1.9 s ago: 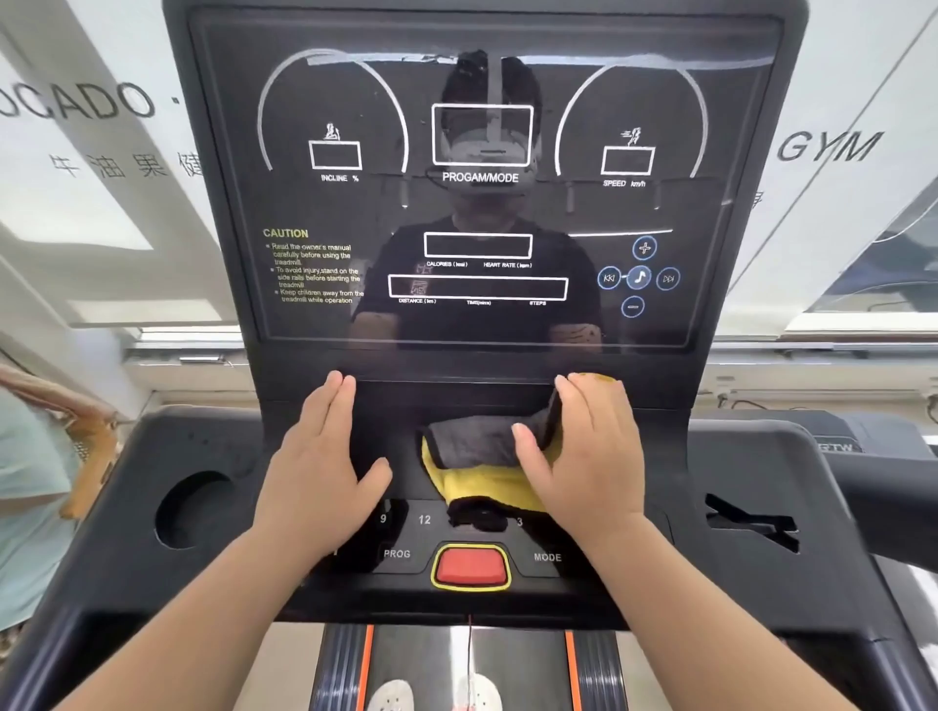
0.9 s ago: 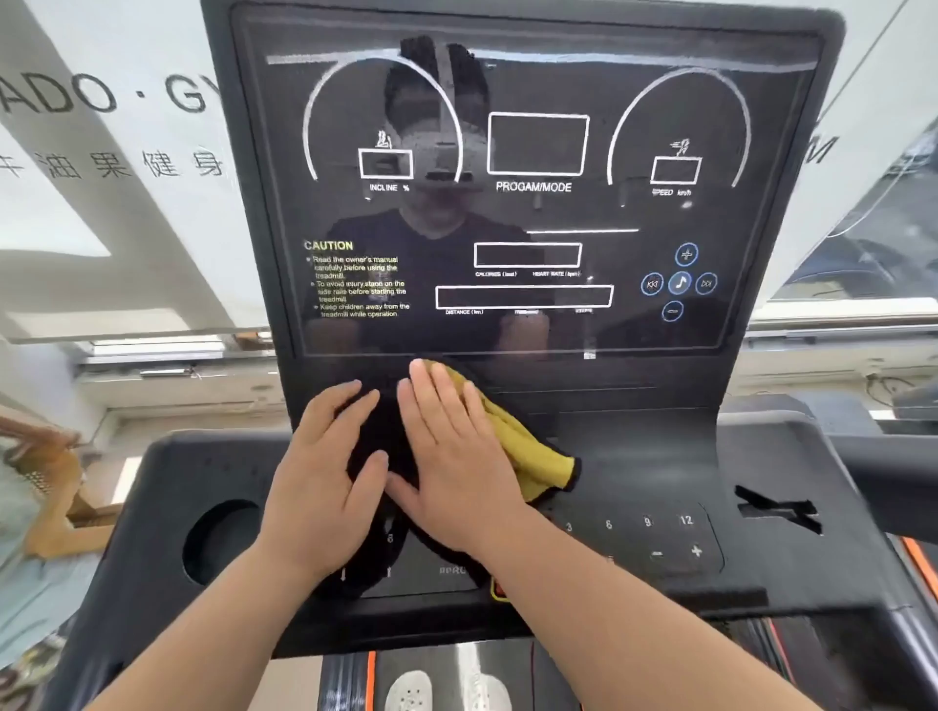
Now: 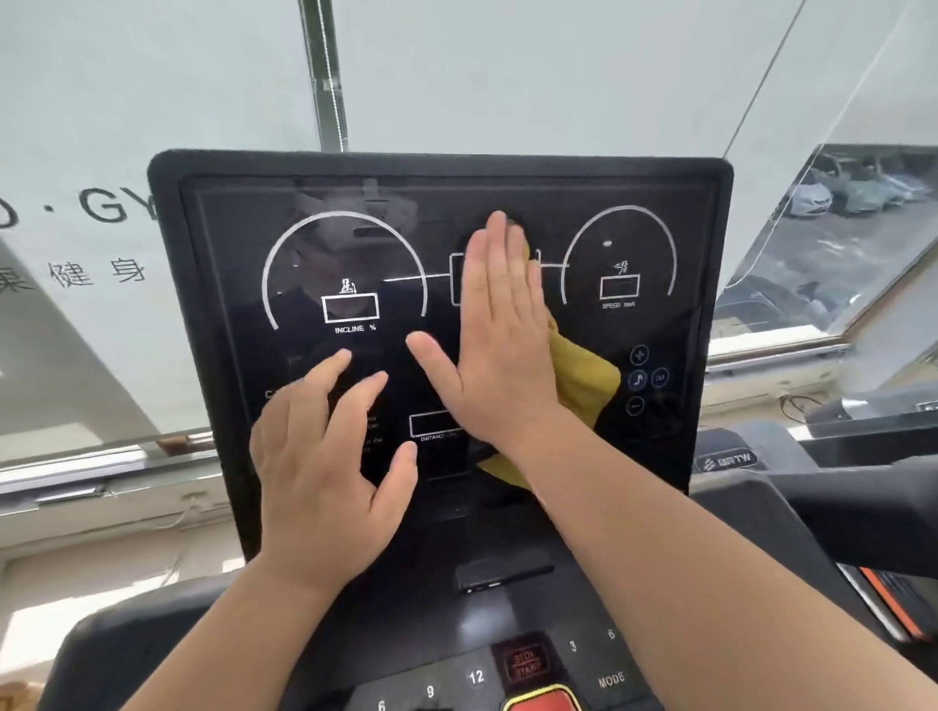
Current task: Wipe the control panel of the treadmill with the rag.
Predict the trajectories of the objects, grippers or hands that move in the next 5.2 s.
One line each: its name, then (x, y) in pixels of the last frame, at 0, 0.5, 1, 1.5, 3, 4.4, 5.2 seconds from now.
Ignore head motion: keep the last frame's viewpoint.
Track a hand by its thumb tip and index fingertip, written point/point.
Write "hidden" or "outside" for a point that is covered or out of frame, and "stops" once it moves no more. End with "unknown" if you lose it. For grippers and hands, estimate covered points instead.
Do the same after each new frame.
yellow and gray rag: (554, 374) (557, 331) (514, 413) (409, 341) (317, 287) (685, 302) (676, 332)
left hand: (399, 442)/(371, 383) (392, 433)/(372, 380) (326, 437)/(302, 376) (303, 439)/(284, 382) (248, 422)/(232, 365) (557, 492)/(517, 418) (560, 501)/(519, 430)
right hand: (419, 322)/(484, 235) (546, 243)/(628, 190) (446, 383)/(475, 296) (316, 307)/(355, 202) (200, 262)/(205, 149) (622, 289)/(641, 199) (622, 320)/(658, 236)

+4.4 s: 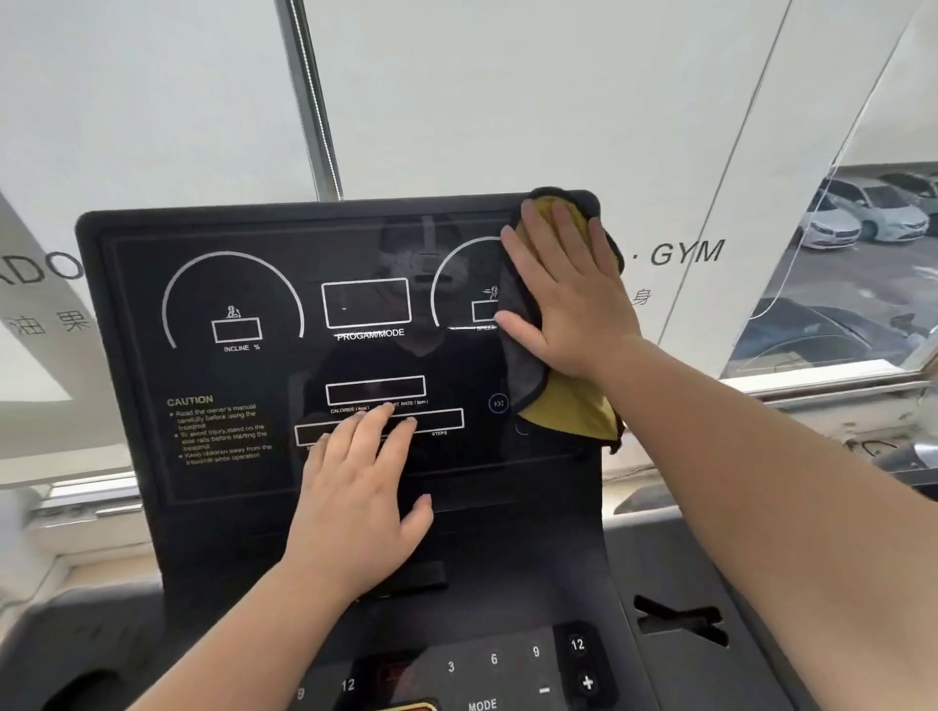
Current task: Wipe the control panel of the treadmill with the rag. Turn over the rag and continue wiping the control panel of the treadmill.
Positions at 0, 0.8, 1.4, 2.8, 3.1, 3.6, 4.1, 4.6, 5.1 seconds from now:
yellow and gray rag: (564, 323) (561, 352) (568, 574) outside (504, 700) (484, 704) (560, 689) (539, 670) (524, 679)
left hand: (425, 502)/(402, 432) (426, 512)/(404, 444) (429, 571)/(416, 504) (490, 564)/(512, 568) (540, 574)/(543, 592) (530, 573)/(544, 590) (463, 570)/(474, 591) (399, 636)/(396, 610) (317, 680)/(298, 640)
right hand: (501, 312)/(512, 229) (508, 341)/(537, 262) (502, 583)/(522, 498) (514, 650)/(523, 617) (551, 607)/(517, 540) (522, 642)/(507, 625) (652, 593)/(672, 613) (503, 659)/(573, 584) (461, 668)/(481, 574)

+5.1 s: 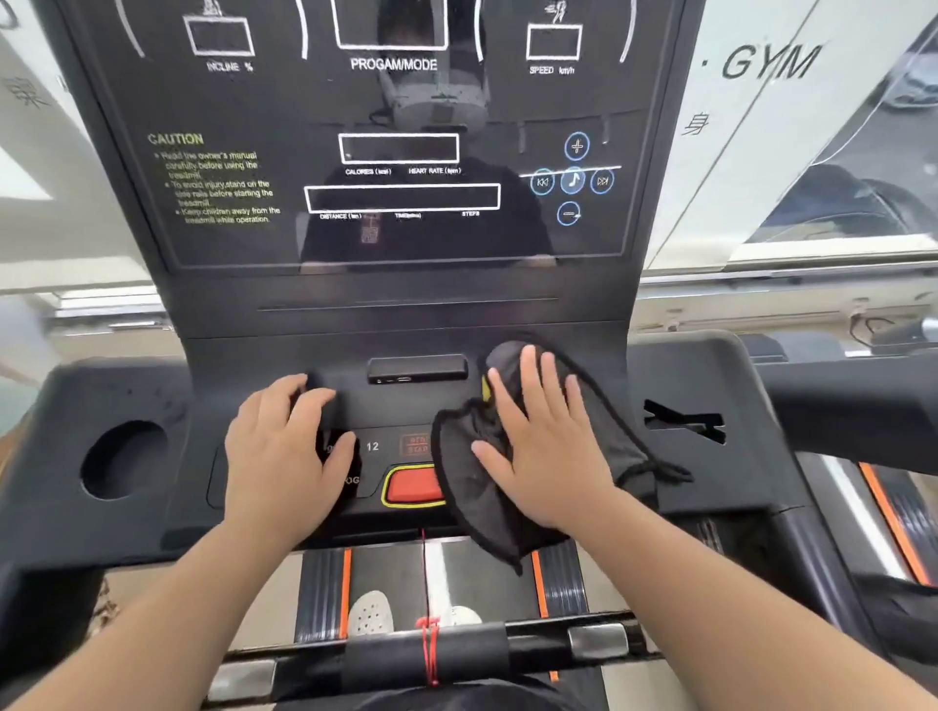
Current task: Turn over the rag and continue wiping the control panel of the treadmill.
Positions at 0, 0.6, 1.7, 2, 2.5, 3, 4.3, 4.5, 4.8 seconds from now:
yellow and gray rag: (535, 454) (536, 459) (562, 442) (513, 486) (356, 491) (375, 480) (199, 300) (254, 254) (205, 81)
left hand: (345, 440)/(324, 410) (361, 429)/(334, 400) (333, 425)/(326, 398) (248, 444)/(243, 414) (173, 461)/(203, 438) (163, 446)/(195, 421) (66, 259)/(104, 237) (58, 201)/(106, 174) (27, 155)/(73, 130)
right hand: (478, 442)/(500, 371) (477, 451)/(504, 376) (493, 407)/(569, 355) (451, 512)/(485, 437) (275, 488)/(343, 420) (306, 460)/(403, 406) (159, 298)/(213, 191) (207, 211)/(327, 145) (92, 42)/outside

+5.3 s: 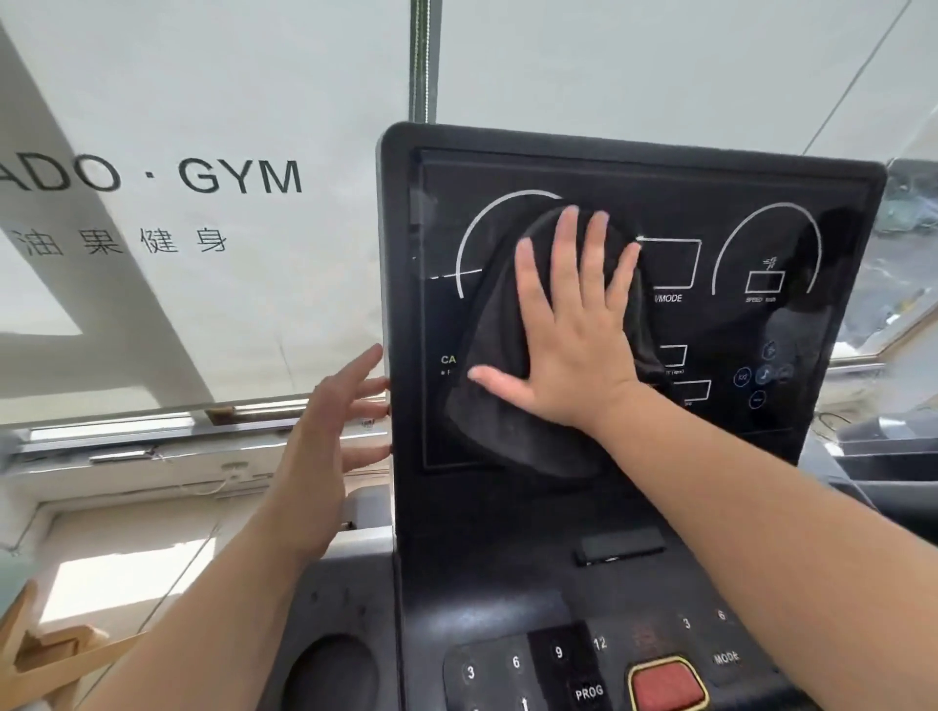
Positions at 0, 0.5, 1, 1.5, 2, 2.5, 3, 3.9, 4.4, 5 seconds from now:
yellow and gray rag: (550, 344) (523, 418) (485, 331) (513, 257) (550, 431) (510, 306) (583, 261) (585, 327) (789, 263) (819, 283)
left hand: (322, 382)/(388, 344) (281, 379)/(394, 375) (283, 377)/(393, 367) (341, 382)/(399, 357) (421, 414)/(413, 358) (430, 407)/(415, 346) (444, 414)/(414, 347) (509, 411)/(446, 345) (610, 457)/(561, 396) (656, 477)/(604, 418)
right hand: (469, 360)/(526, 237) (476, 468)/(431, 381) (405, 379)/(405, 252) (428, 273)/(455, 144) (488, 434)/(521, 338) (438, 284)/(489, 183) (527, 194)/(638, 139) (499, 335)/(522, 231) (741, 217)/(820, 150) (756, 272)/(812, 182)

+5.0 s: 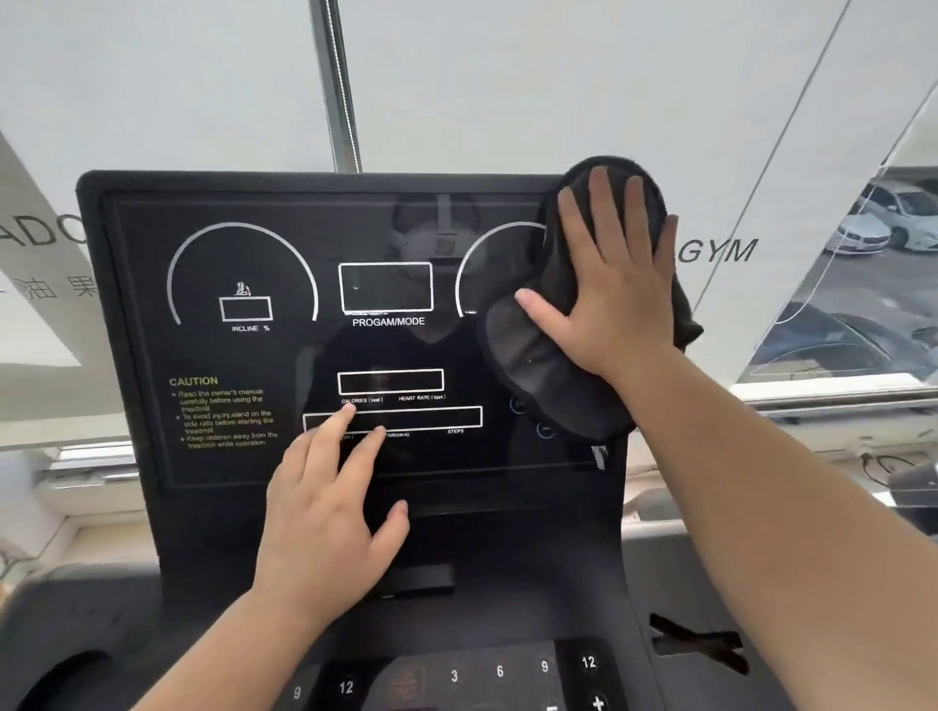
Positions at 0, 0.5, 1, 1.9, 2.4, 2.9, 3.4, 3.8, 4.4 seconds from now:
yellow and gray rag: (594, 301) (579, 463) (527, 329) (425, 283) (537, 356) (478, 519) (497, 570) (362, 585) (351, 586)
left hand: (399, 506)/(373, 442) (407, 501)/(371, 442) (404, 494)/(373, 435) (341, 484)/(319, 430) (345, 509)/(328, 460) (354, 599)/(338, 542) (313, 612)/(301, 548) (257, 618)/(262, 549) (245, 625)/(261, 549)
right hand: (524, 291)/(568, 197) (512, 466)/(526, 379) (432, 314)/(502, 222) (327, 251)/(421, 161) (476, 343)/(522, 257) (412, 525)/(434, 448) (407, 577)/(441, 496) (296, 590)/(311, 509) (271, 583)/(301, 504)

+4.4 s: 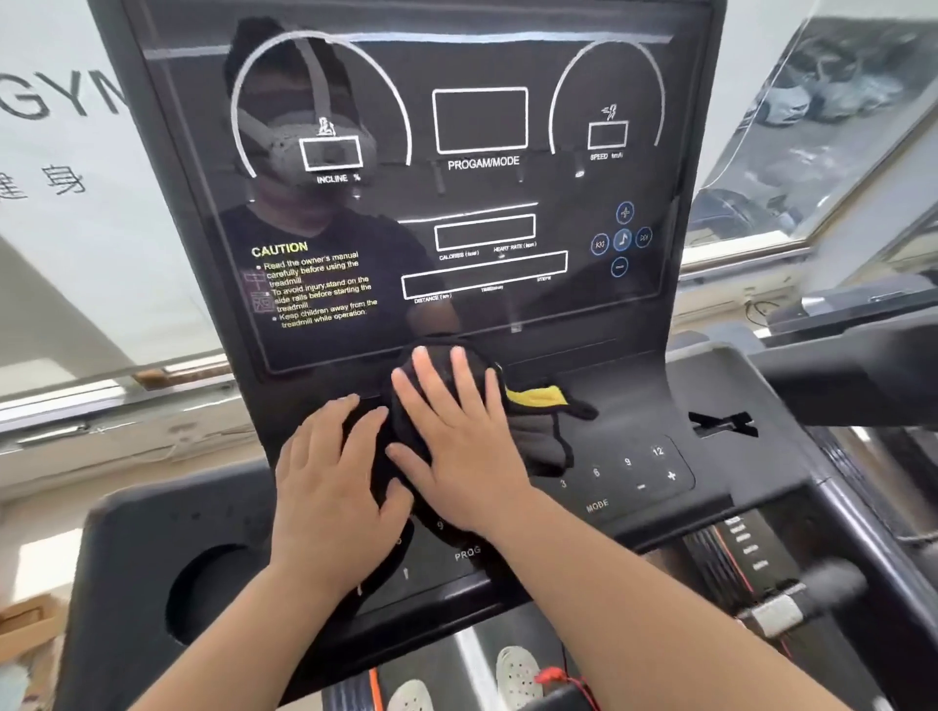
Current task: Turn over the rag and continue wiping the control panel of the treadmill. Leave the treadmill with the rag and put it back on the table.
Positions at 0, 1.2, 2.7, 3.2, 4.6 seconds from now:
yellow and gray rag: (472, 432) (658, 476) outside hidden hidden
left hand: (391, 480)/(375, 419) (603, 456)/(584, 453) outside outside unknown
right hand: (394, 446)/(401, 374) (681, 456)/(682, 409) outside unknown

